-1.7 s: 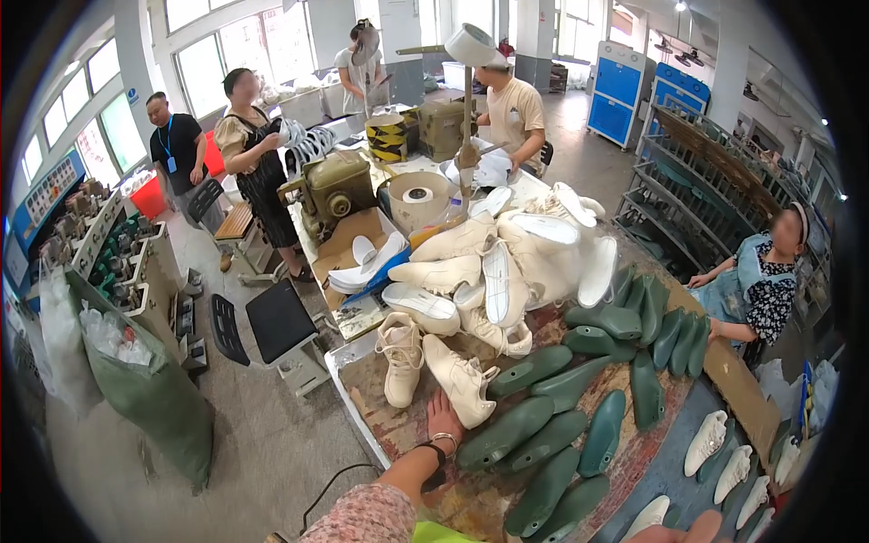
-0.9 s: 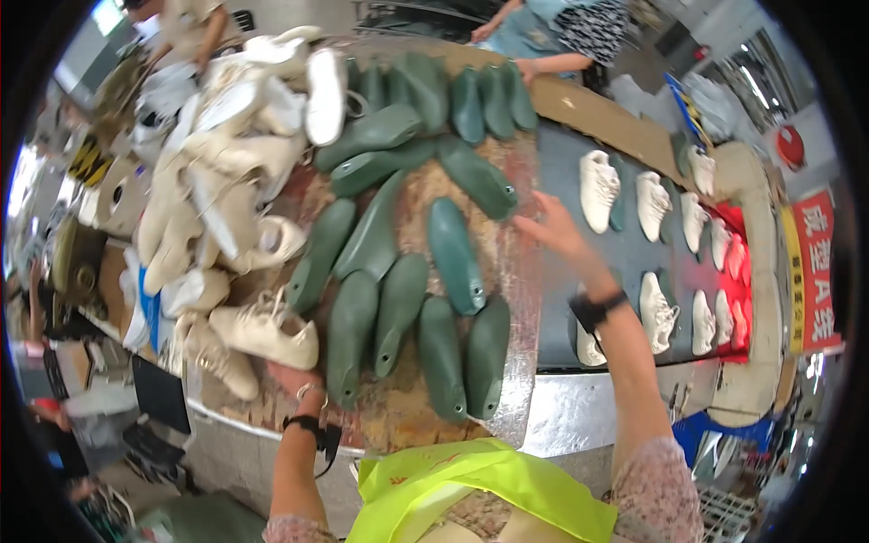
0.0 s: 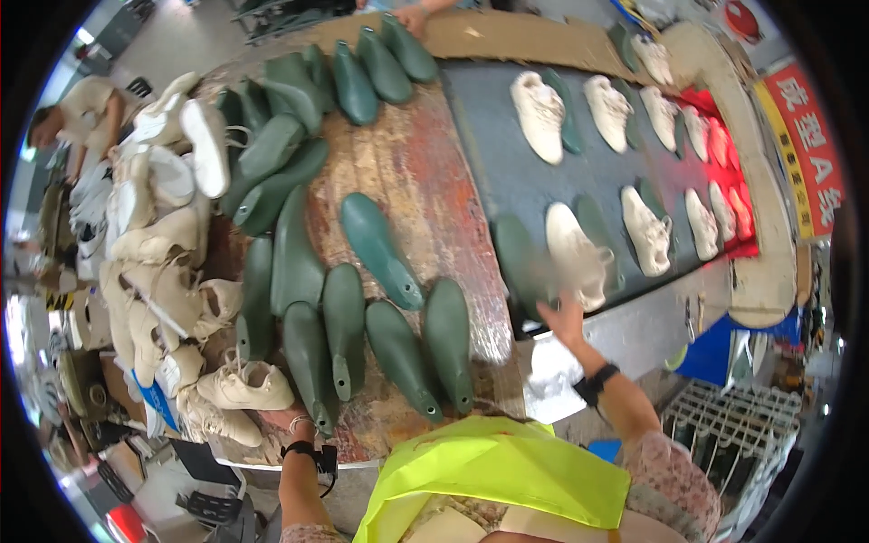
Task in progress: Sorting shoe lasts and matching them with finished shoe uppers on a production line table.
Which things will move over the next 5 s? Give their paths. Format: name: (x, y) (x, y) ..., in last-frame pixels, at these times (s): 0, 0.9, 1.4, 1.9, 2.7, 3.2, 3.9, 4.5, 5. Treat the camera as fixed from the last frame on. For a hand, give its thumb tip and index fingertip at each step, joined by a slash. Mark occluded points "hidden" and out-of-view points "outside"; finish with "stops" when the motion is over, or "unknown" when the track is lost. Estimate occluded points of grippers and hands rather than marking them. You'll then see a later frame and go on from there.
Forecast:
green shoe last: (409, 49) (408, 61) (456, 117) (492, 119) stops
cream lace-up shoe upper: (206, 147) (206, 147) (206, 147) (209, 133) (466, 118) (429, 106) (437, 122) stops
cream lace-up shoe upper: (246, 386) (246, 386) (246, 386) (246, 386) (246, 386) (246, 386) (262, 394) (526, 282) (518, 291)
left hand: (283, 388)/(260, 388) (292, 435)/(277, 433) (305, 382)/(279, 382) (310, 383)/(284, 385) (281, 393)/(262, 397) (293, 394)/(272, 387) (284, 386)/(261, 383) (273, 389)/(254, 384) (279, 392)/(259, 388)
right hand: (539, 301)/(553, 281) (421, 80)/(442, 63) (472, 117)/(480, 100) (232, 181)/(223, 177) (495, 162)/(511, 153) (447, 164)/(454, 149) (346, 439)/(334, 412) (542, 322)/(542, 304) (572, 289)/(582, 283)

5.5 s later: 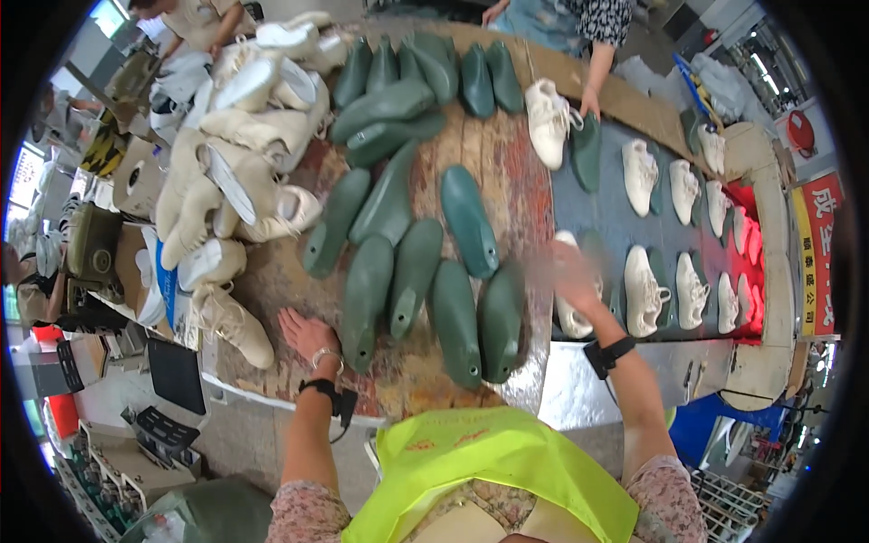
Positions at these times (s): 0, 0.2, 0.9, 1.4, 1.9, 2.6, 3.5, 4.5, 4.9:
teal shoe last: (470, 220) (461, 221) (535, 344) (520, 350) stops
green shoe last: (382, 109) (382, 109) (368, 107) (355, 164) (317, 357) (328, 338) stops
green shoe last: (395, 137) (395, 137) (395, 137) (395, 137) (373, 144) (403, 127) (472, 182) (452, 137) (452, 137)
green shoe last: (387, 198) (387, 198) (387, 198) (387, 198) (387, 198) (387, 198) (387, 198) (387, 215) (615, 319)
green shoe last: (337, 221) (337, 221) (337, 221) (337, 221) (337, 221) (337, 221) (337, 221) (323, 220) (321, 278)
left hand: (306, 320)/(285, 309) (306, 322)/(286, 312) (370, 152)/(356, 120) (318, 198)/(308, 173) (330, 403)/(307, 394) (346, 388)/(318, 366) (339, 376)/(313, 358) (319, 264)/(300, 236) (287, 307)/(276, 284)
right hand: (545, 267)/(554, 242) (469, 245)/(487, 216) (536, 372)/(554, 350) (548, 307)/(551, 289) (419, 140)/(379, 109) (432, 159)/(426, 109) (517, 183)/(490, 151) (428, 200)/(422, 178) (645, 324)/(657, 311)

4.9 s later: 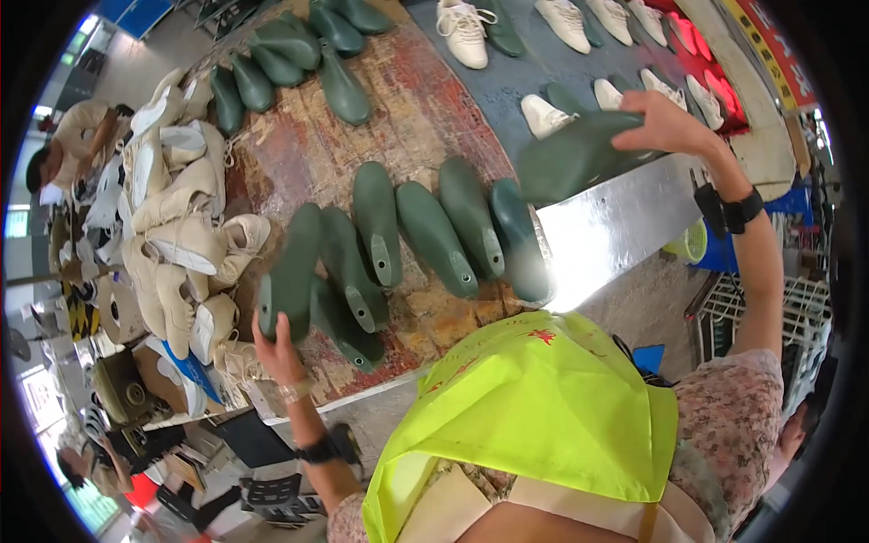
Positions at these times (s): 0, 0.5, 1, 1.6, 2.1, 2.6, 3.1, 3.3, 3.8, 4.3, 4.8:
green shoe last: (566, 100) (566, 100) (566, 100) (599, 108) (583, 96) stops
green shoe last: (500, 27) (500, 27) (500, 27) (500, 27) (500, 27) (488, 17) (502, 8) stops
cream lace-up shoe upper: (463, 31) (463, 31) (463, 31) (463, 31) (463, 31) (463, 31) (470, 37) (478, 27) (495, 18) stops
green shoe last: (584, 155) (563, 226) stops
green shoe last: (292, 271) (419, 311) (426, 306) (433, 299) (424, 294) stops
green shoe last: (361, 14) (361, 14) (361, 14) (361, 14) (361, 14) (361, 14) (361, 14) (361, 14) (352, 9) (431, 19) (467, 20)
left hand: (282, 313)/(265, 302) (411, 366)/(383, 355) (451, 352)/(418, 339) (409, 300)/(389, 284) (365, 230)/(353, 219) (353, 308)/(345, 301) (351, 321)/(348, 315) (331, 320)/(326, 316) (325, 192)/(292, 183) (326, 186)/(293, 178) (349, 175)/(305, 172)
right hand: (617, 145)/(623, 127) (565, 184)/(567, 174) (551, 217)/(560, 208) (601, 142)/(611, 123) (578, 122)/(568, 104) (493, 37)/(501, 15) (462, 47)/(453, 31) (473, 41)/(462, 28) (347, 17)/(361, 2) (442, 35)/(451, 20) (202, 151)/(189, 128)

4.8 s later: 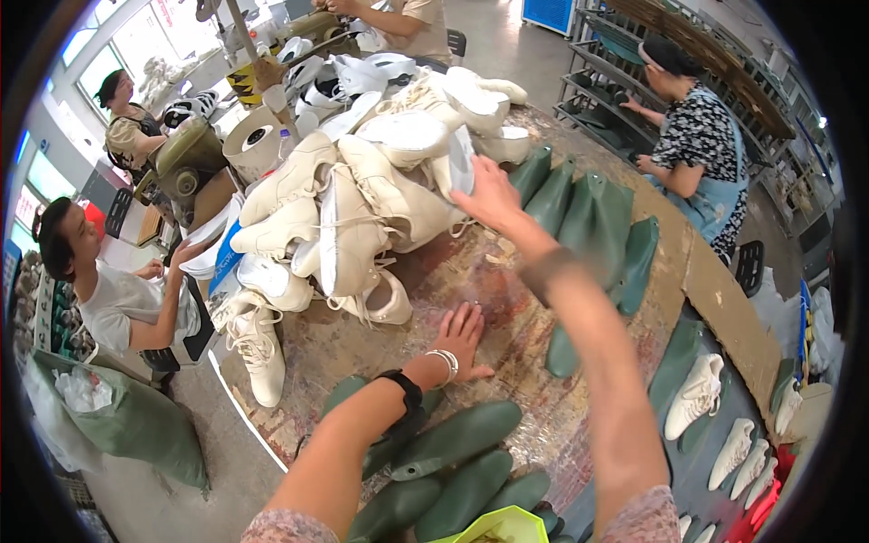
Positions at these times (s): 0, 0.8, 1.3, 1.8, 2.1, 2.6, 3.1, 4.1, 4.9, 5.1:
green shoe last: outside outside outside outside outside outside outside (626, 490) (635, 506) (635, 506)
cream lace-up shoe upper: (459, 166) (677, 389) (682, 377) stops
cream lace-up shoe upper: (348, 233) (348, 233) (348, 233) (373, 214) (361, 295) (619, 526) (595, 525) stops
left hand: (495, 369)/(480, 316) (489, 361)/(478, 306) (483, 354)/(472, 298) (467, 322)/(474, 301) (474, 344)/(478, 310) (479, 339)/(473, 290) unknown
right hand: (462, 194)/(482, 159) (675, 431)/(668, 410) (637, 397)/(634, 390) (343, 265)/(371, 255) (368, 370)/(389, 347) outside outside (606, 512)/(635, 499) outside/(619, 525) outside/(597, 531)

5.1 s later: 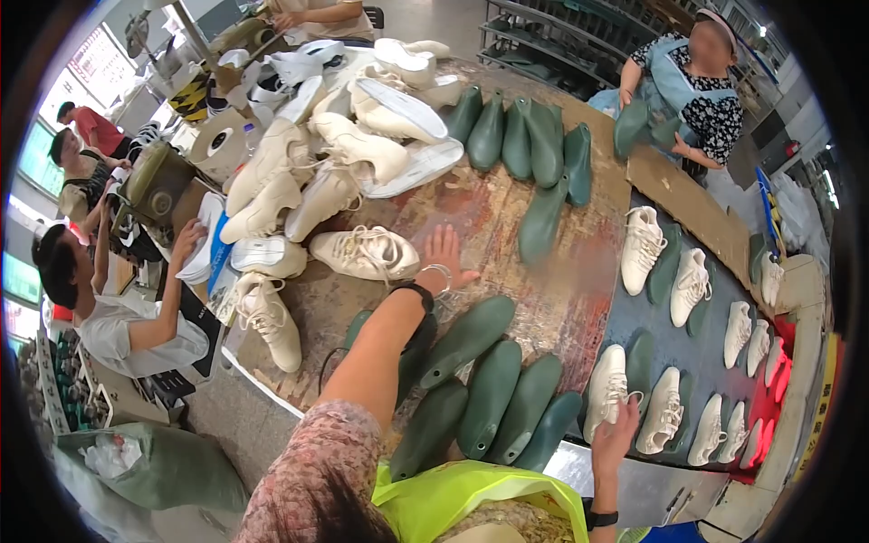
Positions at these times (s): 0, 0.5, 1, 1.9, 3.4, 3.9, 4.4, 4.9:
cream lace-up shoe upper: (360, 147) (336, 144) (474, 263) (503, 406) (559, 476) stops
cream lace-up shoe upper: (364, 254) (364, 254) (364, 254) (358, 255) (591, 493) (590, 480) stops
cream lace-up shoe upper: (267, 320) (267, 320) (267, 320) (267, 320) (277, 324) (302, 318) outside (610, 501)
left hand: (474, 272)/(452, 232) (389, 162)/(371, 164) (482, 324)/(463, 308) (410, 272)/(389, 253) (278, 305)/(245, 282) (253, 313)/(270, 307) outside/(501, 542) (488, 486)/(499, 480)
right hand: (604, 425)/(619, 400) (573, 427)/(578, 411) (538, 420)/(547, 395) (527, 423)/(521, 420) (577, 491)/(583, 476) (345, 473)/(381, 428) (535, 525)/(560, 501) (608, 500)/(617, 488)

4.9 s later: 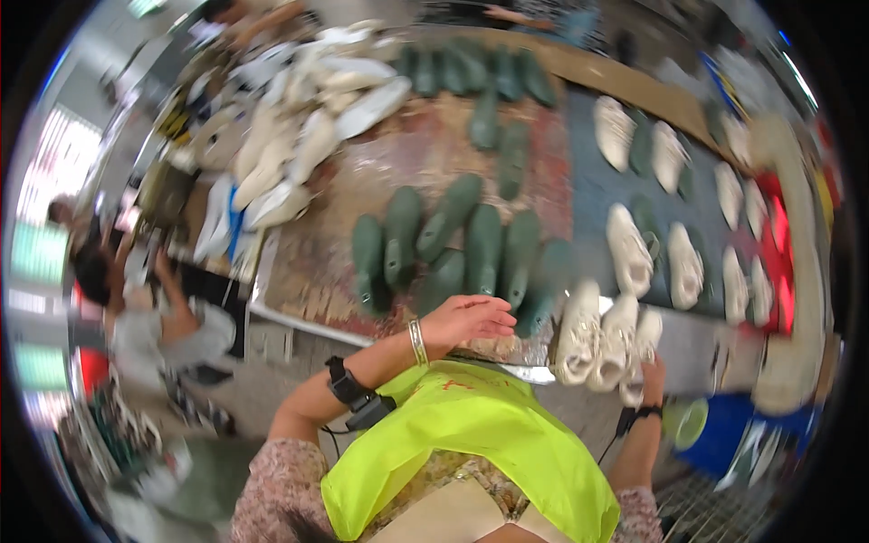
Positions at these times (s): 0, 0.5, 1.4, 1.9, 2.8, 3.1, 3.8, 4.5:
cream lace-up shoe upper: (277, 205) (276, 213) (442, 219) (699, 349) (672, 325) stops
green shoe last: (512, 159) (512, 159) (512, 159) (512, 159) (512, 159) (507, 154) (585, 207) (585, 207)
green shoe last: (535, 77) (535, 77) (535, 77) (535, 77) (535, 77) (535, 77) (535, 77) (579, 110)
left hand: (490, 303)/(503, 304) (289, 198)/(273, 216) (474, 332)/(468, 274) (537, 364)/(561, 346) (505, 259)/(506, 238) (488, 237)/(488, 219) (487, 237)/(484, 223) (370, 115)/(354, 75)
right hand: (643, 363)/(648, 350) (676, 327)/(687, 312) (459, 259)/(469, 231) (704, 367)/(696, 354) (574, 195)/(581, 188) (508, 177)/(530, 166) (574, 153)/(578, 142) (578, 111)/(599, 115)

